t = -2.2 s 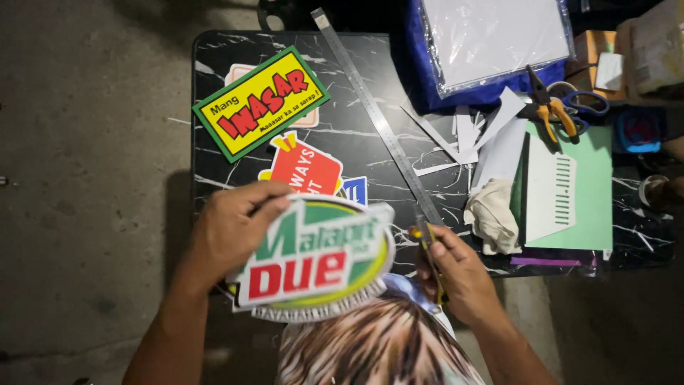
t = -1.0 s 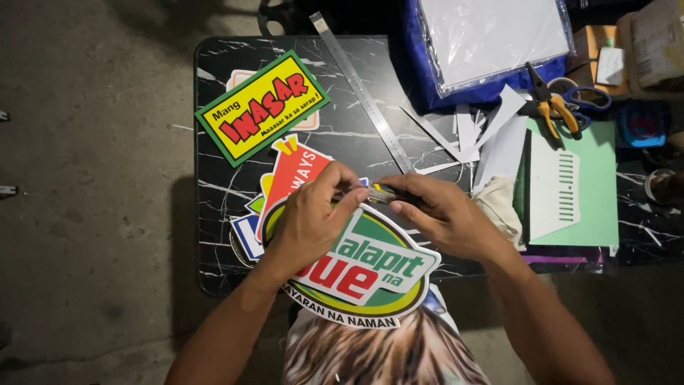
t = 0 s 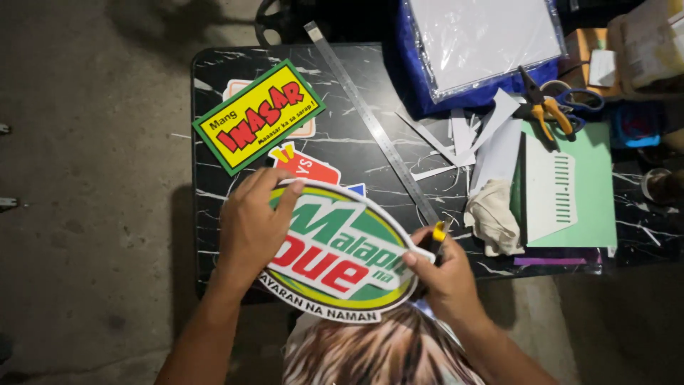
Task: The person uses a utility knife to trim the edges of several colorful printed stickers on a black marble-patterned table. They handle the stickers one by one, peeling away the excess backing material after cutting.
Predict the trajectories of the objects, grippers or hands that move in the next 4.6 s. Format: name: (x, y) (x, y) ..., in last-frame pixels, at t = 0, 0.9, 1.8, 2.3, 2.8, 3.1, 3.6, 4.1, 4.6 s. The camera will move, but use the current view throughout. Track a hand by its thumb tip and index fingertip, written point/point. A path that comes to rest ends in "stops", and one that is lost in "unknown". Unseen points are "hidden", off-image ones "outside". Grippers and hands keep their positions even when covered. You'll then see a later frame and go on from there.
oval green Malapit na Due sticker sign: (333, 251) (318, 289) (317, 292) (315, 292) (313, 289) (313, 288) (311, 286) (308, 284) (306, 282)
yellow and black utility knife: (438, 246) (394, 242) (364, 224) (362, 225) (364, 230) (367, 232) (369, 237) (371, 243) (375, 254)
left hand: (302, 183)/(295, 174) (313, 185)/(293, 201) (315, 187)/(299, 204) (315, 186)/(296, 208) (313, 186)/(293, 207) (312, 186)/(292, 207) (310, 185)/(290, 206) (302, 182)/(283, 203) (297, 183)/(281, 204)
right hand: (408, 258)/(412, 245) (382, 249)/(366, 223) (340, 223)/(337, 223) (341, 229)/(338, 228) (344, 235)/(340, 234) (346, 238)/(339, 237) (349, 241)/(343, 239) (350, 248)/(341, 245) (354, 256)/(344, 255)

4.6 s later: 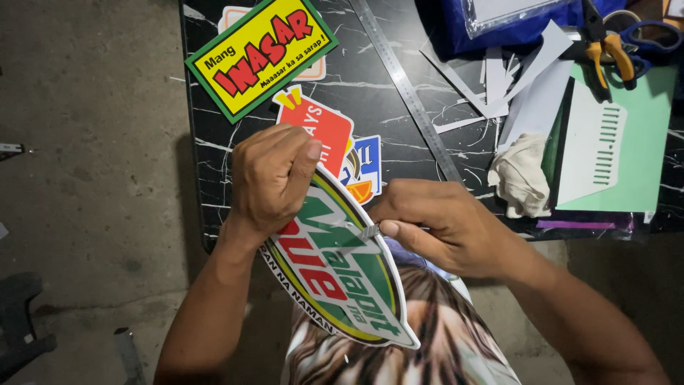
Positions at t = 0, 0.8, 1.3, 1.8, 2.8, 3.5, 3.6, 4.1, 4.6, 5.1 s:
yellow and black utility knife: (409, 227) (415, 237) (420, 252) (415, 240) (415, 241) (423, 253) (420, 246) (420, 259) (423, 271) (422, 279)
left hand: (317, 139)/(297, 163) (318, 139)/(296, 167) (308, 139)/(291, 166) (312, 139)/(290, 166) (313, 140)/(292, 167) (310, 139)/(288, 167) (309, 138)/(290, 166) (306, 139)/(287, 167) (303, 139)/(284, 170) (297, 141)/(281, 171)
right hand: (384, 229)/(372, 226) (391, 237)/(381, 235) (395, 250)/(390, 248) (390, 240)/(383, 236) (392, 239)/(383, 235) (401, 256)/(393, 251) (397, 244)/(387, 238) (398, 255)/(386, 248) (403, 265)/(390, 256) (404, 277)/(393, 267)

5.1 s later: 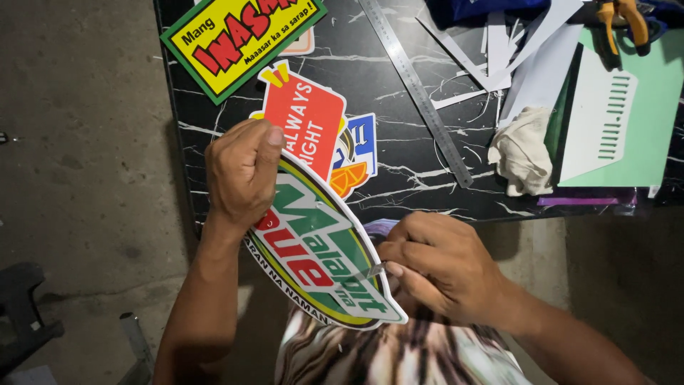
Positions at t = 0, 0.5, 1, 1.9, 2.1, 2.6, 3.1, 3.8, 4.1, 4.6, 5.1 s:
oval green Malapit na Due sticker sign: (310, 238) (306, 237) (308, 238) (309, 238) (307, 237) (315, 197) (356, 181) (372, 220) (375, 222) (336, 249) (340, 263)
yellow and black utility knife: (413, 269) (414, 282) (417, 287) (427, 276) (440, 239) (448, 230) (490, 183) (567, 220) (570, 219) (481, 292) (429, 222)
left hand: (276, 125)/(263, 158) (272, 129)/(263, 160) (274, 129)/(267, 153) (273, 124)/(259, 154) (271, 123)/(259, 153) (240, 92)/(236, 123) (238, 109)/(209, 80) (294, 253)/(290, 233) (296, 266)/(296, 236) (236, 168)/(243, 157) (279, 169)/(290, 169)
right hand: (393, 268)/(382, 257) (392, 281)/(380, 261) (393, 288)/(382, 269) (401, 295)/(399, 290) (410, 264)/(406, 254) (410, 235)/(399, 209) (450, 177)/(446, 163) (499, 212)/(495, 196) (501, 210)/(499, 194) (439, 323)/(425, 270) (427, 223)/(418, 192)

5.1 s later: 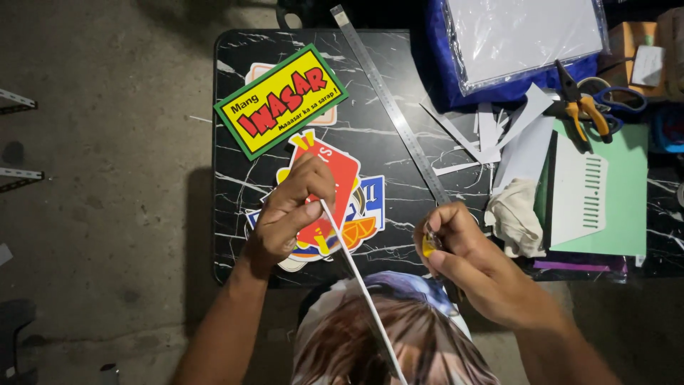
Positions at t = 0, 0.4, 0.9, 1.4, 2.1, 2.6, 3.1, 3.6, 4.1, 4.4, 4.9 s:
oval green Malapit na Due sticker sign: (362, 289) (375, 234) (374, 257) (371, 274) (405, 271) (403, 289) (408, 289) (412, 287) (415, 284) stops
yellow and black utility knife: (436, 260) (481, 236) (498, 219) (497, 215) (556, 311) (516, 313) (518, 317) (518, 315) (513, 311) (510, 311) (507, 314)
left hand: (318, 208)/(324, 209) (300, 189)/(303, 190) (329, 205)/(320, 225) (364, 263)/(394, 225) (381, 305)/(412, 249) (377, 322)/(408, 263) (377, 328)/(411, 264) (380, 325)/(412, 265) (386, 325)/(414, 266) stops
right hand: (434, 259)/(426, 235) (475, 227)/(449, 203) (467, 219)/(471, 210) (481, 220)/(491, 183) (537, 308)/(541, 240) (480, 297)/(512, 264) (482, 290)/(515, 265) (485, 289)/(519, 267) (480, 288)/(513, 268) (478, 289)/(508, 270) (473, 291)/(501, 270)

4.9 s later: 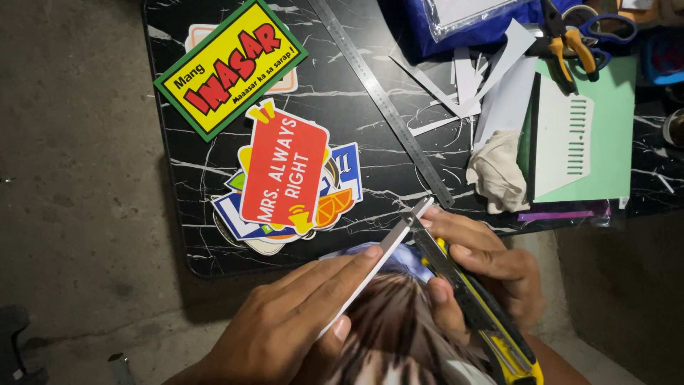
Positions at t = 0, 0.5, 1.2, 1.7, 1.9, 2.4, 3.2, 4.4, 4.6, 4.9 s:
oval green Malapit na Due sticker sign: (371, 271) (373, 276) (374, 282) (373, 281) (373, 280) (372, 282) (370, 278) (335, 244) (344, 223) (335, 222)
yellow and black utility knife: (472, 299) (485, 308) (455, 294) (457, 290) (457, 288) (513, 309) (488, 305) (476, 230) (473, 222) (459, 231)
left hand: (345, 319)/(366, 254) (352, 341)/(369, 248) (342, 332)/(372, 260) (343, 330)/(372, 259) (344, 328)/(370, 260) (343, 327)/(366, 256) (353, 339)/(365, 254) (277, 229)/(317, 204) (251, 190)/(235, 174) (258, 173)/(249, 143)
right hand: (436, 275)/(466, 250) (453, 281)/(494, 257) (431, 310)/(431, 291) (437, 308)/(437, 292) (442, 309)/(436, 289) (459, 319)/(466, 294) (444, 281)/(482, 258) (423, 217)/(448, 187) (425, 207)/(449, 183) (410, 214)/(434, 190)

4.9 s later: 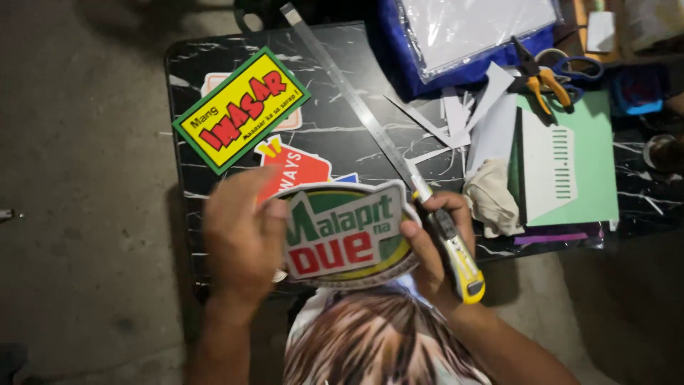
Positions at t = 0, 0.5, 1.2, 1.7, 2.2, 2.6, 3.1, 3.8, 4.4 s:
oval green Malapit na Due sticker sign: (337, 234) (282, 276) (294, 276) (293, 274) (293, 273) (293, 273) (294, 274) (289, 277) (288, 278)
yellow and black utility knife: (450, 241) (418, 254) (412, 258) (403, 267) (405, 270) (409, 271) (412, 273) (406, 263) (401, 270)
left hand: (269, 190)/(262, 165) (344, 242)/(308, 242) (341, 253)/(313, 252) (341, 251)/(313, 249) (340, 251)/(315, 248) (339, 250)/(314, 248) (338, 251)/(313, 252) (324, 245)/(303, 248) (324, 245)/(302, 247)
right hand: (405, 227)/(426, 205) (426, 292)/(413, 228) (399, 257)/(383, 266) (383, 275)/(377, 278) (388, 278)/(375, 281) (394, 279)/(378, 281) (400, 278)/(383, 281) (392, 261)/(382, 268) (382, 277)/(376, 274)

